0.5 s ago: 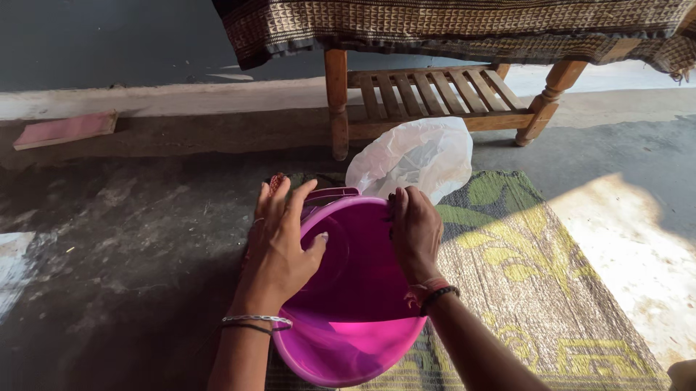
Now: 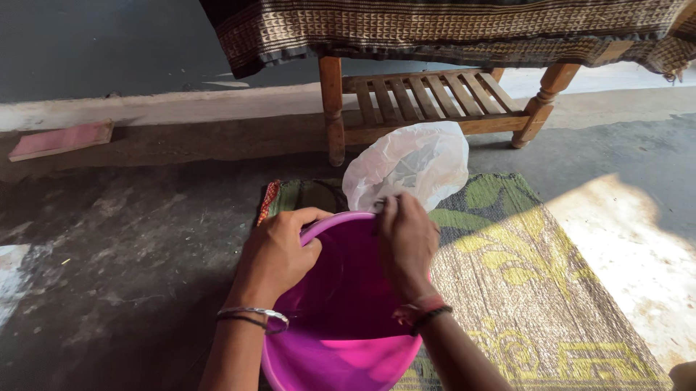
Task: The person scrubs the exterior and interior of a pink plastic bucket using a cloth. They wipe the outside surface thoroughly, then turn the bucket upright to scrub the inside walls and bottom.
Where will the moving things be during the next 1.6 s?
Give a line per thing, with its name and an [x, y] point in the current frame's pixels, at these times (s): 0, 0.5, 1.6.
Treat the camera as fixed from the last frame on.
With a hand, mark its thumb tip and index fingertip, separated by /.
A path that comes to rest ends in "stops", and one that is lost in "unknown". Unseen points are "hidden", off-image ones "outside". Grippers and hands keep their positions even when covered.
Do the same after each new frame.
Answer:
small dark scrubbing cloth: [383, 206] [319, 205] [385, 210]
left hand: [315, 237]/[329, 213] [328, 242]/[323, 235] [307, 239]/[319, 213]
right hand: [389, 199]/[391, 207] [330, 189]/[335, 197] [409, 211]/[397, 214]

